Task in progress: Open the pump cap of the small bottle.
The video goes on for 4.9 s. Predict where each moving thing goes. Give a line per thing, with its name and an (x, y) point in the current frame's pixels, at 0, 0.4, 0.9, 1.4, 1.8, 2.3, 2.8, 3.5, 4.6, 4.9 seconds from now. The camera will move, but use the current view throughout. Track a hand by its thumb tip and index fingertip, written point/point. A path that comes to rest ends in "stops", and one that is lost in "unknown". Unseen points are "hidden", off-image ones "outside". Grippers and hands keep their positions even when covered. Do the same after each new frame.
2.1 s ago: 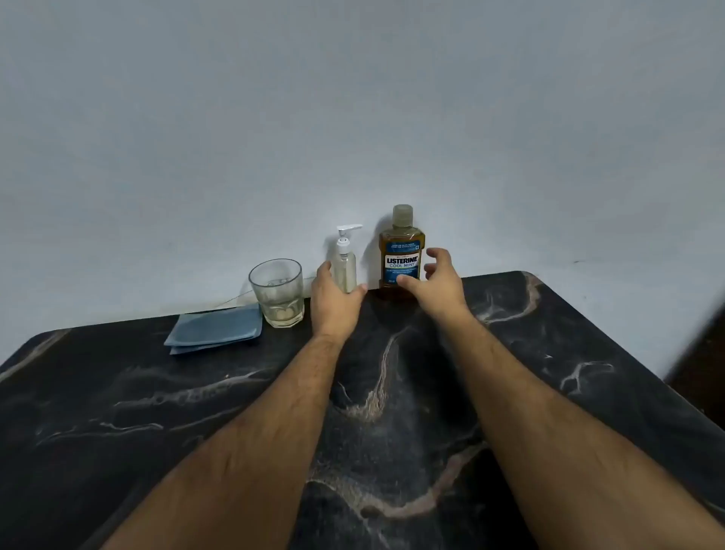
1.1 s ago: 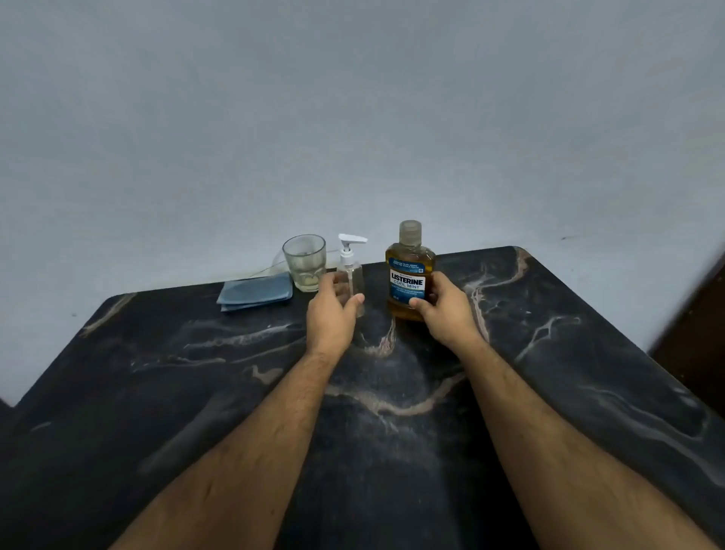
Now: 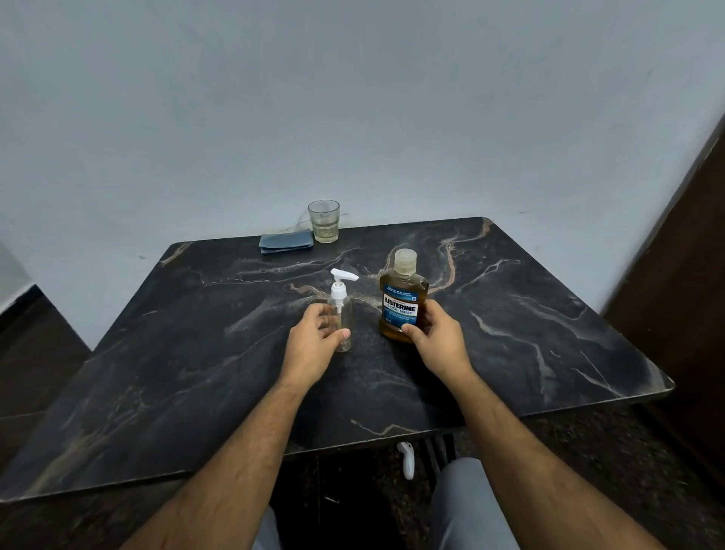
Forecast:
white pump cap with tube: (339, 290) (331, 295) (330, 295) (327, 294) (326, 293) (323, 293) (325, 293) (322, 292) (259, 213) (258, 265)
left hand: (347, 332)/(335, 310) (342, 336)/(331, 313) (336, 344)/(317, 303) (336, 298)/(343, 286) (334, 298)/(342, 289) (349, 295)/(333, 293) (327, 305)/(332, 288) (331, 304)/(340, 281) (281, 219)/(275, 214) (281, 269)/(279, 269)
right hand: (404, 327)/(411, 301) (402, 330)/(414, 304) (337, 341)/(350, 310) (323, 333)/(332, 317) (324, 335)/(332, 319) (328, 338)/(334, 319) (323, 335)/(331, 321) stops

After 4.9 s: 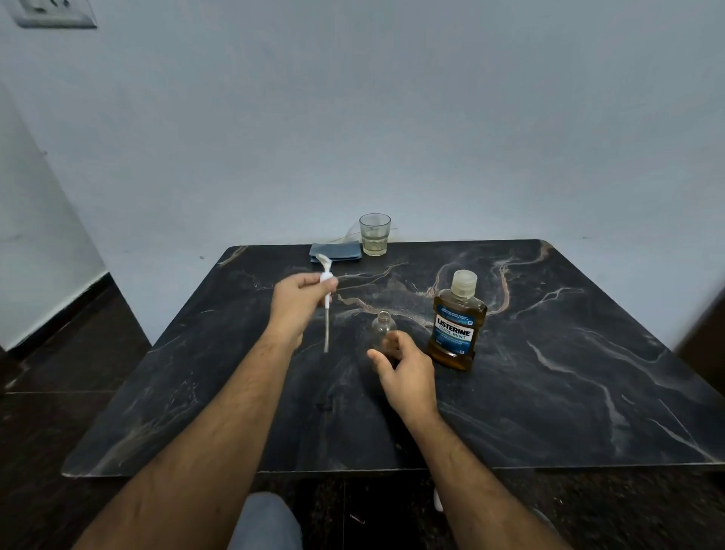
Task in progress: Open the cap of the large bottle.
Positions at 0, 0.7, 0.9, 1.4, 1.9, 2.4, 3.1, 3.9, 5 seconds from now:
white pump cap with tube: (326, 279) (342, 341) (349, 344) (358, 347) stops
large Listerine bottle: (455, 329) (455, 329) (455, 329) (455, 329) (455, 329) (455, 329) (464, 335) (467, 339) (465, 342)
left hand: (335, 281)/(333, 280) (354, 338)/(338, 346) (357, 339)/(340, 351) (358, 338)/(360, 328) (394, 346)/(384, 313) (393, 337)/(372, 300) (475, 290)/(470, 263) (490, 292)/(471, 276) (488, 295)/(477, 283)
right hand: (370, 351)/(381, 337) (370, 351)/(382, 337) (369, 351)/(383, 336) (371, 352)/(382, 335) (380, 362)/(385, 337) (454, 346)/(474, 353) (456, 347)/(460, 322) (449, 336)/(462, 315) (451, 339)/(465, 321)

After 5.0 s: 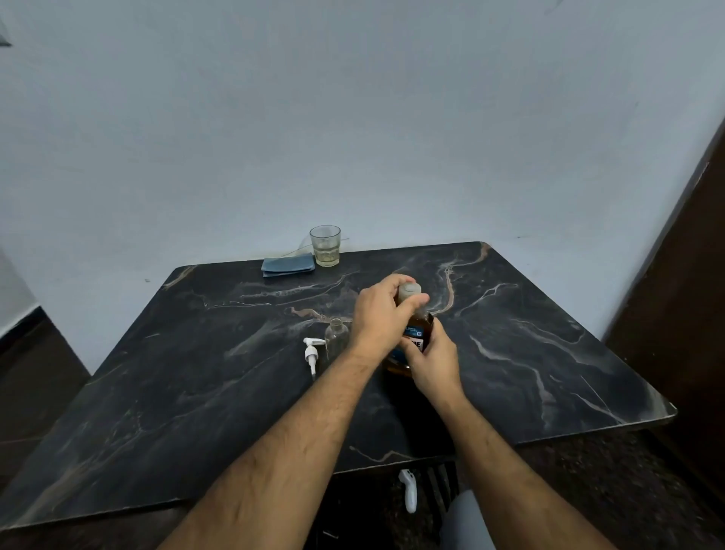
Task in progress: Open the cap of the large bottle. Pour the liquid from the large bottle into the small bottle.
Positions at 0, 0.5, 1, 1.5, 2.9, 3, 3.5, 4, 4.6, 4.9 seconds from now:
small clear bottle: (336, 344) (336, 344) (336, 344) (336, 344) (336, 344) (336, 344) (341, 350) (339, 348) (358, 358) (358, 361)
large Listerine bottle: (409, 340) (407, 340) (413, 342) (426, 338) (437, 334) (436, 334) (435, 336) (435, 336) (419, 345) (427, 335)
translucent Listerine cap: (409, 294) (409, 292) (416, 288) (384, 274) (393, 319) stops
left hand: (424, 295)/(414, 285) (424, 296)/(414, 271) (419, 298)/(414, 275) (392, 275)/(378, 266) (392, 321)/(390, 304) (393, 335)/(388, 311) (361, 372)/(344, 360) (357, 350)/(331, 324) (371, 372)/(356, 338) (371, 374)/(355, 340)
right hand: (397, 339)/(409, 321) (393, 339)/(406, 321) (399, 343)/(411, 319) (413, 338)/(427, 317) (423, 333)/(436, 316) (422, 335)/(436, 316) (422, 336)/(436, 318) (422, 335)/(436, 314) (409, 355)/(415, 326) (419, 352)/(419, 320)

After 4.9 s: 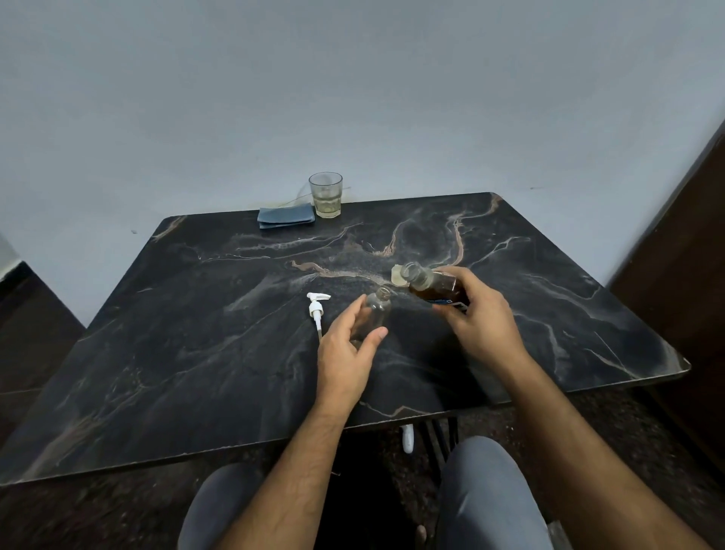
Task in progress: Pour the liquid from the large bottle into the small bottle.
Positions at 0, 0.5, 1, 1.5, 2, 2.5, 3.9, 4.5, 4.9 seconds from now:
right hand: (434, 308)/(435, 275) (436, 310)/(436, 283) (440, 312)/(437, 282) (445, 307)/(440, 280) (449, 301)/(442, 276) (450, 297)/(439, 274) stops

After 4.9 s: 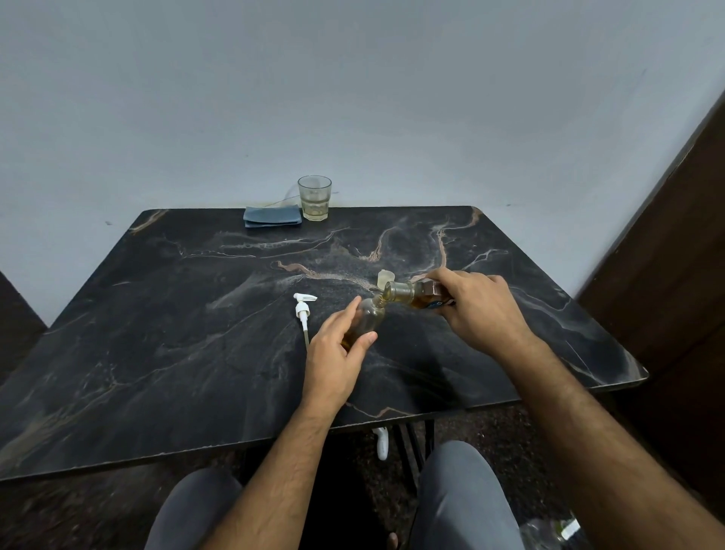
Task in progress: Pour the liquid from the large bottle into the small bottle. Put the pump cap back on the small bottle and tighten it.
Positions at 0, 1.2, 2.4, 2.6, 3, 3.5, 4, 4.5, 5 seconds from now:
small clear bottle: (364, 321) (363, 322) (355, 319) stops
large Listerine bottle: (435, 294) (435, 293) (437, 302) (451, 301) (457, 298) stops
left hand: (371, 336)/(358, 296) (371, 336)/(358, 296) (366, 330)/(351, 299) (364, 329)/(351, 298) (364, 330)/(347, 299) (364, 329)/(350, 299) (365, 330)/(351, 300) (358, 335)/(340, 299) (302, 286)/(287, 288)
right hand: (436, 299)/(428, 277) (436, 299)/(428, 277) (422, 301)/(436, 275) (437, 295)/(455, 275) (442, 289)/(462, 270) (440, 300)/(460, 276) (465, 308)/(502, 297) (360, 350)/(369, 312) (336, 331)/(350, 307)

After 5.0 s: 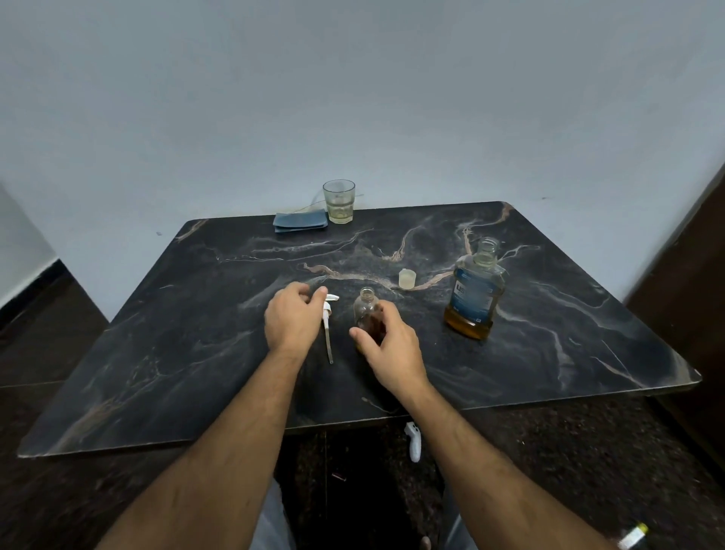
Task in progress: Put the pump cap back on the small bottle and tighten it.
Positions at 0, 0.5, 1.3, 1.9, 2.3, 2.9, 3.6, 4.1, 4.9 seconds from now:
white pump cap with tube: (326, 311) (327, 299) (341, 207) (366, 282) (367, 290) stops
left hand: (322, 286)/(308, 288) (336, 293)/(328, 308) (350, 206)/(343, 202) (371, 286)/(368, 269) (365, 292)/(372, 278) (379, 293)/(375, 277) (377, 293)/(376, 273) (360, 289)/(355, 258) (386, 296)/(362, 289)

